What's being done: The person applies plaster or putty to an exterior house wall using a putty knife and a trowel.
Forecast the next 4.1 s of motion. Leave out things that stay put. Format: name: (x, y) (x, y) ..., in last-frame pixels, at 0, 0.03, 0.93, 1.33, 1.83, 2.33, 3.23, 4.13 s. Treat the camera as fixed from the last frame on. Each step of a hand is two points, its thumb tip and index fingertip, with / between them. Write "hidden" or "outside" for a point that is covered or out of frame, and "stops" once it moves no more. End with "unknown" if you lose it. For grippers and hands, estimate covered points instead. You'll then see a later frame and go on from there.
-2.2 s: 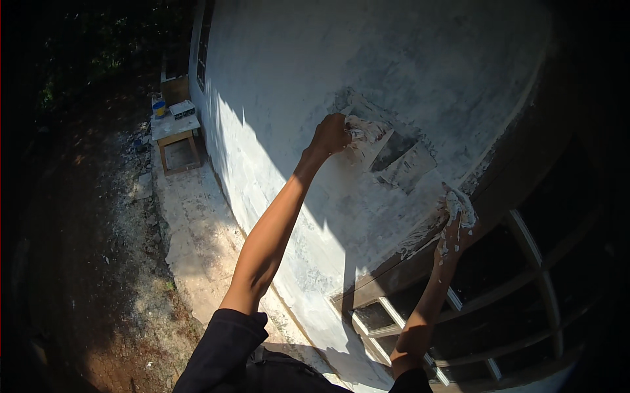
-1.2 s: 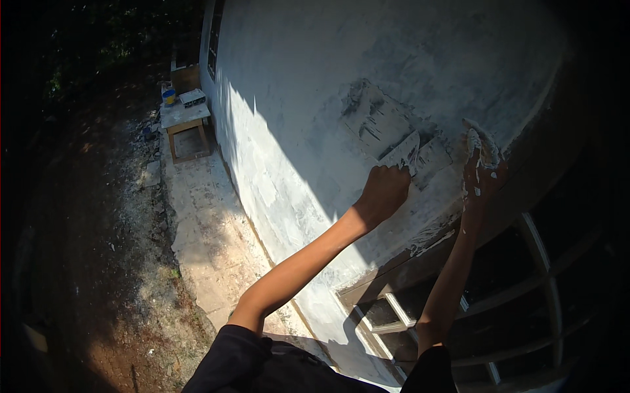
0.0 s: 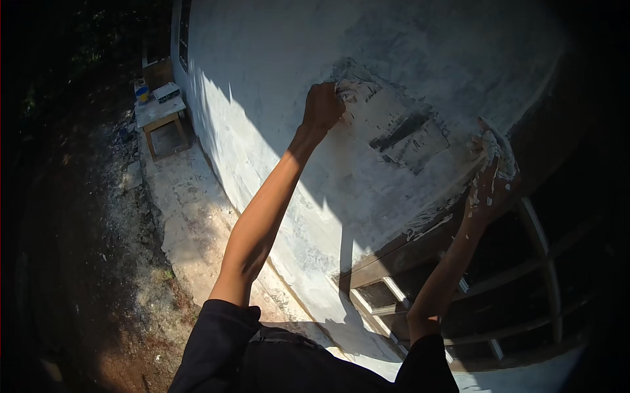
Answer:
plaster-covered flat putty scraper: (356, 96) (353, 95) (412, 156) (374, 116) (388, 128) (328, 84) (384, 118) (416, 147)
left hand: (338, 99)/(345, 93) (334, 97)/(341, 92) (395, 177)/(393, 171) (378, 143)/(376, 141) (362, 129)/(367, 125) (315, 94)/(320, 90) (357, 102)/(368, 93) (421, 184)/(421, 178)
right hand: (480, 165)/(496, 154) (481, 165)/(498, 155) (490, 173)/(507, 166) (494, 188)/(510, 179) (489, 172)/(505, 163) (483, 181)/(502, 172) (476, 178)/(491, 166) (482, 195)/(483, 177)

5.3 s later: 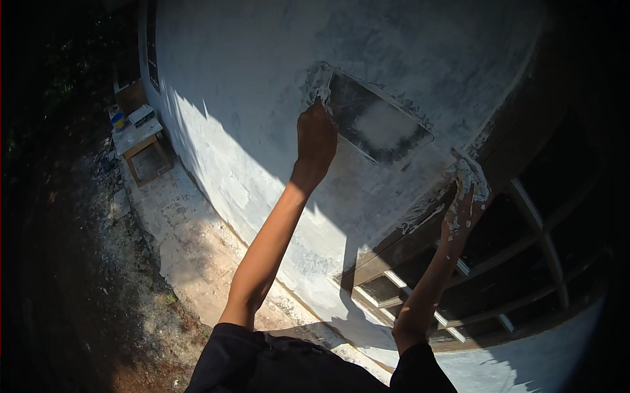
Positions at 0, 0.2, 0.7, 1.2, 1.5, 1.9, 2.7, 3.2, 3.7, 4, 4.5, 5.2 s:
plaster-covered flat putty scraper: (323, 90) (353, 109) (327, 88) (369, 128) (350, 105) (382, 142) (386, 136) (412, 134) (374, 151) (381, 153) (401, 159) (386, 130)
left hand: (331, 117)/(330, 108) (375, 148)/(375, 137) (339, 126)/(338, 108) (354, 167)/(359, 149) (327, 142)/(324, 124) (347, 177)/(366, 153) (275, 125)/(278, 104) (269, 121)/(277, 104) (273, 113)/(282, 96) (264, 110)/(277, 95) (264, 111)/(277, 95) (285, 116)/(293, 95)
right hand: (464, 181)/(462, 171) (462, 180)/(466, 172) (448, 160)/(469, 146) (450, 190)/(464, 172) (354, 187)/(369, 167) (343, 196)/(375, 172) (345, 143)/(351, 145) (369, 152)/(373, 145) (345, 165)/(348, 161) (345, 152)/(351, 152) (359, 166)/(360, 165) (348, 144)/(355, 139)

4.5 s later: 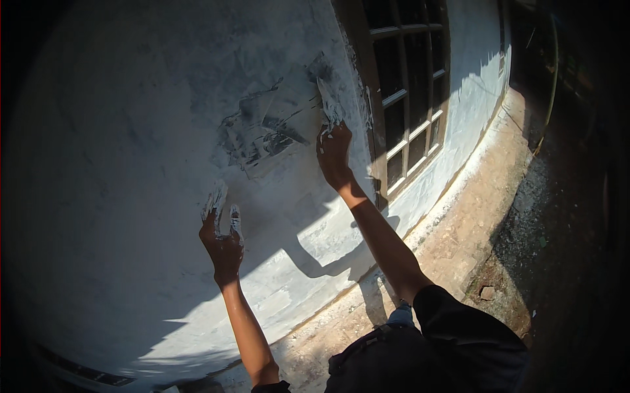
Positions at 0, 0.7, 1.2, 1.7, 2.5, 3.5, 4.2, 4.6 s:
plaster-covered flat putty scraper: (330, 102) (302, 104) (265, 173) (272, 139) (260, 171) (312, 137) (282, 133) (310, 95)
left hand: (231, 225)/(220, 203) (243, 204)/(225, 185) (239, 211)/(221, 189) (242, 207)/(224, 186) (240, 209)/(222, 188) (239, 212)/(222, 191) (238, 207)/(218, 186) (229, 206)/(208, 186)
right hand: (321, 141)/(320, 140) (298, 144)/(296, 136) (282, 196)/(281, 193) (271, 179)/(273, 176) (277, 198)/(275, 194) (302, 172)/(301, 168) (269, 175)/(271, 170) (294, 147)/(292, 139)

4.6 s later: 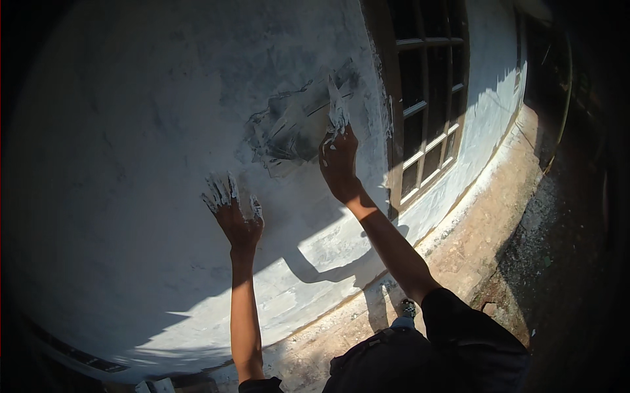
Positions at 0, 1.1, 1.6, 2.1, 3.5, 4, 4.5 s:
plaster-covered flat putty scraper: (337, 100) (276, 174) (341, 118) (356, 110) (356, 100) (310, 150) (298, 145)
left hand: (249, 203)/(230, 180) (249, 208)/(228, 188) (247, 212)/(229, 195) (249, 212)/(232, 193) (242, 220)/(227, 201) (247, 216)/(231, 198) (250, 218)/(235, 199)
right hand: (318, 150)/(316, 141) (279, 210)/(279, 206) (327, 158)/(326, 157) (340, 149)/(344, 139) (348, 138)/(345, 139) (317, 179)/(316, 167) (286, 183)/(286, 167)

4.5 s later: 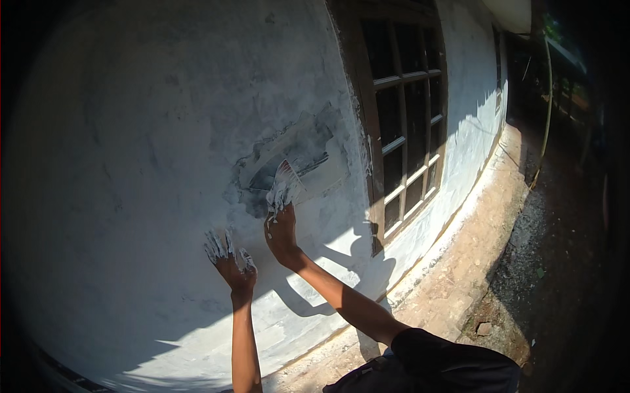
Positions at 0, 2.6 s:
plaster-covered flat putty scraper: (285, 183) (338, 170)
right hand: (275, 218)/(274, 203) (316, 200)/(319, 191)

